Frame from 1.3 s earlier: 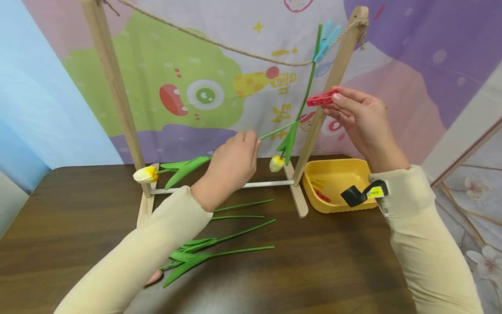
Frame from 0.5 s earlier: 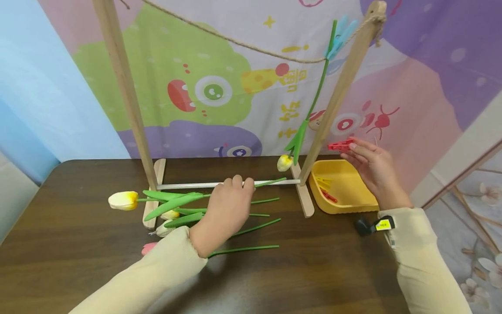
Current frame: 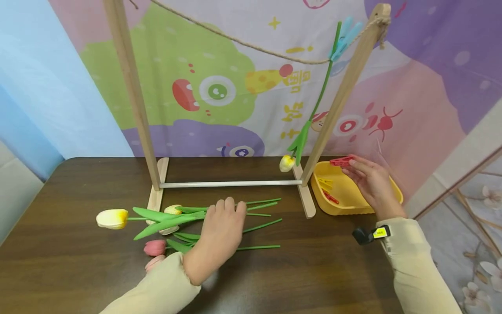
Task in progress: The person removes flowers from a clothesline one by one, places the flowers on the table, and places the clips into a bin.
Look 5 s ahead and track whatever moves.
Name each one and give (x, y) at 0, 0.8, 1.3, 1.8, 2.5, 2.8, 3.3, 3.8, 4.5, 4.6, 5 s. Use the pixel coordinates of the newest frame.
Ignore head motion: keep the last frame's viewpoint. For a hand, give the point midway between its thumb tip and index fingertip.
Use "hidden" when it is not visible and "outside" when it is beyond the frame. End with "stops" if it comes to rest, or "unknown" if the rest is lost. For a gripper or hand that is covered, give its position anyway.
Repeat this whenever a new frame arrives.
yellow tulip with green stem: (192, 216) (185, 257) (184, 272) (189, 274) (190, 272) (190, 275) (193, 274) (193, 272) (207, 293) stops
red clothespin: (341, 162) (342, 170) (342, 173) (341, 176) (337, 187) (335, 190) stops
left hand: (236, 213) (237, 244) (241, 254) (244, 257) (243, 257) (240, 259) (240, 258) (240, 258) (238, 253) (238, 250) (241, 225)
right hand: (342, 158) (343, 166) (344, 168) (341, 173) (334, 182) (332, 185) (334, 197) (332, 197) (333, 183) (331, 180) (327, 169)

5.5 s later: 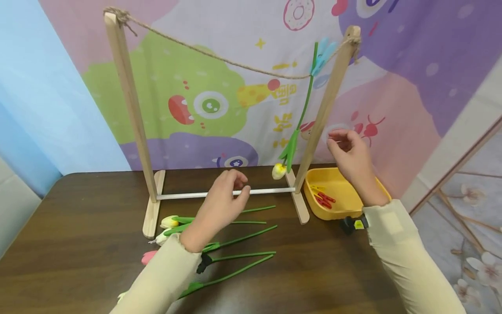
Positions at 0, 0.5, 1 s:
left hand: (245, 184) (259, 152) (273, 125)
right hand: (322, 138) (325, 99) (330, 60)

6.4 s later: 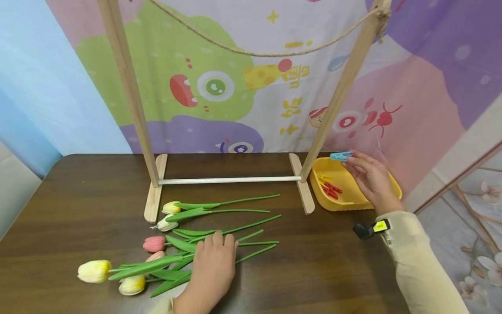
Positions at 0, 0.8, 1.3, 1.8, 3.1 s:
yellow tulip with green stem: (180, 258) (177, 292) (182, 294) hidden (185, 298)
light blue clothespin: (342, 156) (343, 165) (345, 167) (343, 172) (332, 181)
left hand: (232, 241) (233, 268) (235, 272) unknown
right hand: (342, 155) (345, 164) (344, 166) (341, 170) (332, 186)

